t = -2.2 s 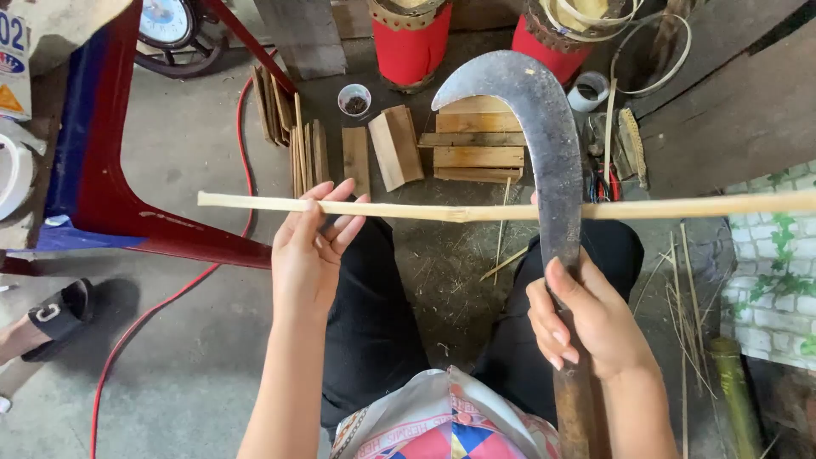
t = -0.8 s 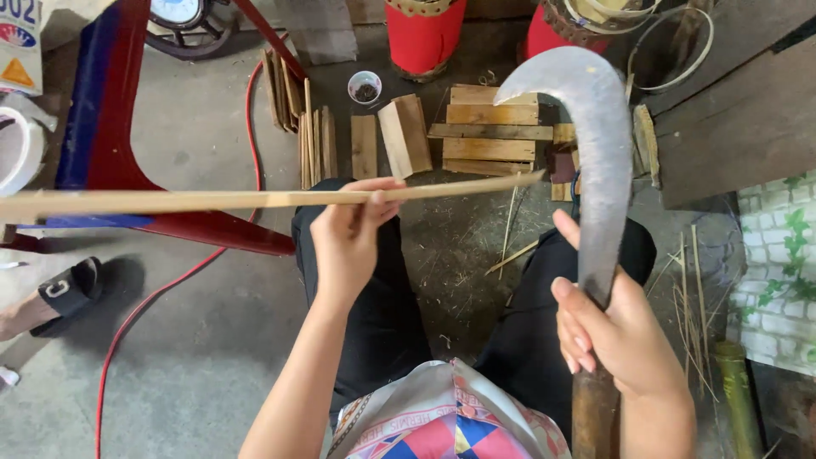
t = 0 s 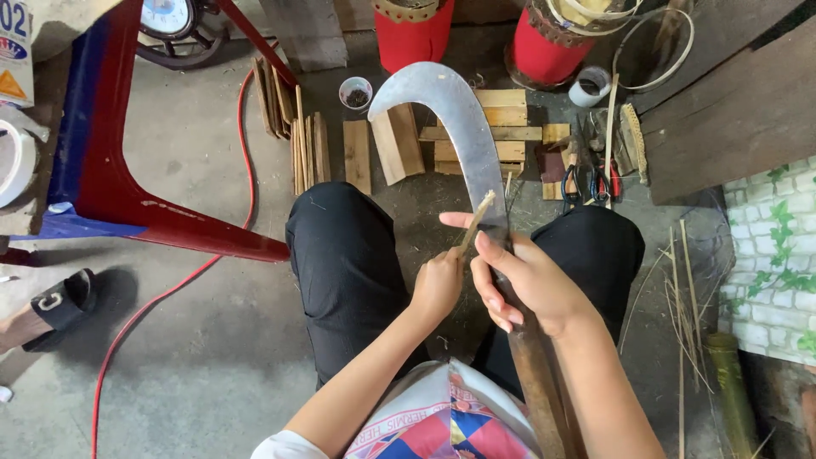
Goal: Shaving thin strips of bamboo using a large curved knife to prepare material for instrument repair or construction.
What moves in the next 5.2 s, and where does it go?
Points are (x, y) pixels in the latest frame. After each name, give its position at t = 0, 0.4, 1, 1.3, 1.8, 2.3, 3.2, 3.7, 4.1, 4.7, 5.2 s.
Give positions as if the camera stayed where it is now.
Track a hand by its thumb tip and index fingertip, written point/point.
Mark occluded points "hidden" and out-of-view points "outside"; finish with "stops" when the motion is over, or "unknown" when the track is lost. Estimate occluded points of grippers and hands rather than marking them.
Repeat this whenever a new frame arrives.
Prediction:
large curved knife: (490, 219) (494, 218) (532, 222) (523, 231) (513, 234) (534, 241) (535, 253) stops
long bamboo strip: (467, 240) (466, 239) (456, 201) (464, 198) (470, 195) (488, 205) (500, 206) (501, 206) (504, 208) (494, 220) (496, 219)
left hand: (460, 264)/(459, 254) (456, 256)/(454, 225) (461, 210)/(459, 184) (470, 213)/(465, 190) (469, 206)/(471, 189) (497, 220)/(482, 205) (501, 225)/(492, 211) (503, 226)/(493, 209) (507, 225)/(496, 211) (495, 248)/(492, 200) (487, 239)/(487, 219)
right hand: (482, 233)/(443, 219) (480, 234)/(452, 241) (523, 265)/(510, 210) (514, 288)/(498, 229) (507, 294)/(500, 244) (532, 311)/(523, 273) (542, 329)/(526, 278) (543, 334)/(531, 281) (551, 338)/(540, 291) (551, 338)/(534, 275) (546, 342)/(530, 279)

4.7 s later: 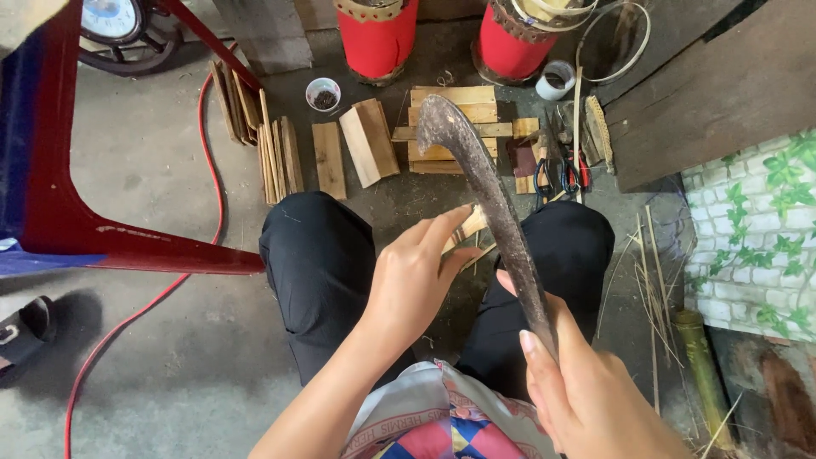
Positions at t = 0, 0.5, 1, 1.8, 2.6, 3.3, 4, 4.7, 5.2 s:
large curved knife: (516, 261) (514, 261) (508, 262) (513, 255) (500, 269) (478, 258) (514, 243) (479, 250) (468, 257)
long bamboo strip: (468, 227) (470, 225) (466, 226) (470, 223) (465, 225) (439, 232) (414, 214) (434, 215) (437, 218)
left hand: (470, 254)/(464, 207) (462, 245)/(461, 226) (460, 243)/(457, 225) (459, 244)/(456, 230) (457, 245)/(455, 227) (438, 263)/(435, 238) (430, 245)/(429, 237) (438, 244)/(436, 245) (448, 244)/(441, 240)
right hand: (530, 342)/(510, 278) (525, 347)/(506, 283) (521, 348)/(504, 282) (522, 341)/(503, 280) (510, 341)/(495, 284) (489, 321)/(479, 268) (517, 328)/(497, 266) (492, 331)/(480, 274) (486, 332)/(476, 277)

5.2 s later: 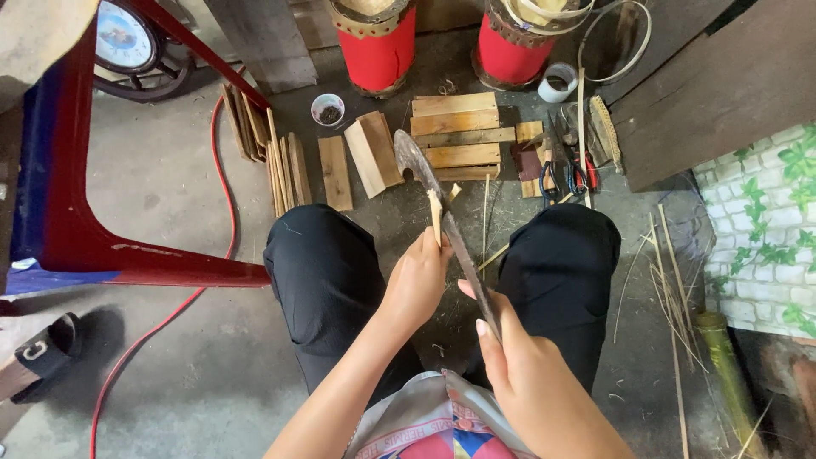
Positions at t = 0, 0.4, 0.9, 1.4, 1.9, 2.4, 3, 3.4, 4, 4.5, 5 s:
large curved knife: (467, 265) (477, 262) (469, 271) (467, 273) (461, 281) (439, 279) (438, 284) (434, 284) (435, 287) (424, 279) (418, 288)
long bamboo strip: (437, 227) (441, 226) (440, 225) (434, 253) hidden hidden (410, 191) (389, 172) (393, 214) (255, 269) (240, 292)
thin split-off bamboo strip: (454, 193) (471, 187) (474, 188) (466, 186) hidden hidden (495, 187) (471, 179) (530, 221) (298, 177) (348, 160)
left hand: (449, 252)/(442, 248) (442, 251)/(433, 254) (441, 248)/(434, 248) (460, 211)/(405, 166) (432, 176)/(434, 130) (408, 164)/(411, 134) (462, 175)/(403, 150) (392, 157)/(391, 186) (425, 217)/(383, 208) (284, 244)/(331, 261) (236, 272)/(293, 286)
right hand: (486, 340)/(475, 285) (491, 345)/(477, 290) (484, 337)/(472, 289) (477, 329)/(469, 287) (467, 326)/(458, 287) (449, 313)/(451, 289) (445, 309)/(444, 297) (442, 308)/(445, 291) (444, 314)/(446, 297) (440, 308)/(429, 287) (430, 319)/(428, 270)

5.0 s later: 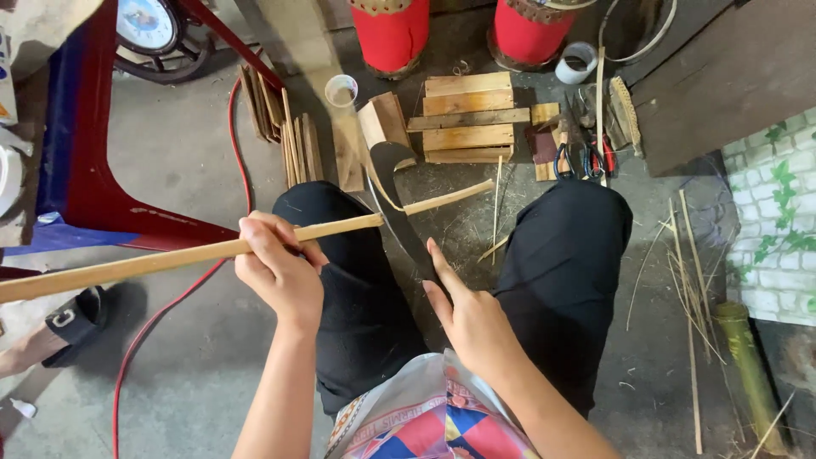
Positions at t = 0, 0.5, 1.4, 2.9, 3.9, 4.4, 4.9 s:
large curved knife: (418, 255) (740, 286) (449, 275) (443, 283) stops
long bamboo strip: (242, 247) (202, 215) (227, 124) (216, 97) (431, 128) (463, 143) (404, 124)
thin split-off bamboo strip: (351, 128) (386, 132) (450, 141) stops
left hand: (238, 227)/(294, 246) (83, 216)/(161, 227) (260, 131)/(267, 151) (224, 81)/(267, 99) (432, 200)/(442, 192) (444, 215)/(451, 208) (404, 159)/(415, 144)
right hand: (430, 286)/(430, 239) (764, 253)/(745, 246) (444, 284)/(455, 260) (390, 165)/(392, 131) (413, 177)/(437, 186) (504, 118)/(493, 164) (427, 276)/(435, 252)

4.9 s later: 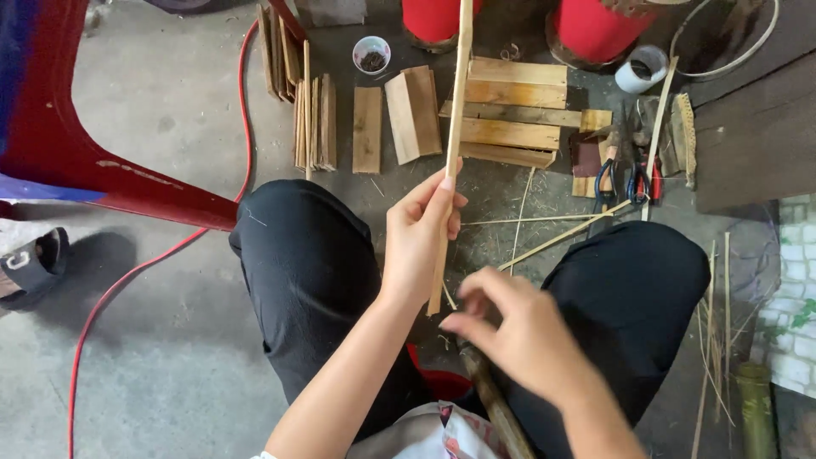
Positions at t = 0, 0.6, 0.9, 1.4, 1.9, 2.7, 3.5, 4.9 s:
long bamboo strip: (455, 140) (469, 165) (477, 176) (525, 183) (545, 190) (518, 185) (503, 174) (467, 160)
left hand: (448, 185)/(462, 165) (447, 239)/(462, 220) (436, 270)/(449, 250) (461, 288)/(480, 274) (481, 288)/(481, 258) (485, 280)/(477, 251) (470, 301)/(470, 279) (463, 252)/(469, 221)
right hand: (447, 328)/(463, 302) (666, 227)/(651, 248) (789, 252)/(811, 222) (565, 191)/(546, 208) (604, 206)/(603, 181) (472, 251)/(480, 253) (498, 230)/(501, 249) (456, 319)/(458, 319)

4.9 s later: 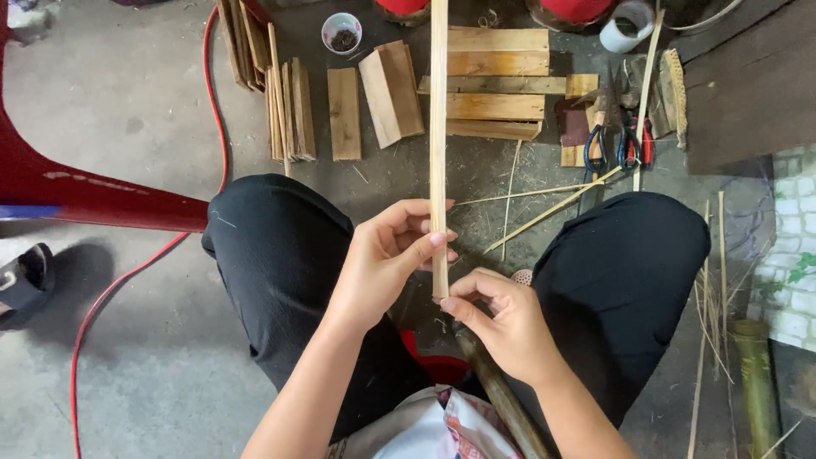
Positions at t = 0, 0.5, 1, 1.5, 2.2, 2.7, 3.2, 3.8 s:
long bamboo strip: (439, 140) (433, 135) (434, 140) (451, 141) (435, 145) (467, 141) (481, 151) (487, 153)
left hand: (443, 240)/(447, 206) (443, 241)/(444, 215) (440, 233)/(448, 210) (439, 241)/(448, 218) (443, 241)/(445, 218) (452, 273)/(460, 213) (465, 296)/(464, 230) (473, 306)/(466, 229)
right hand: (444, 309)/(446, 309) (449, 300)/(455, 301) (454, 297)/(455, 302) (441, 319)/(436, 315) (450, 305)/(454, 303) (466, 297)/(473, 294) (509, 239)/(513, 247) (479, 253)/(484, 259)

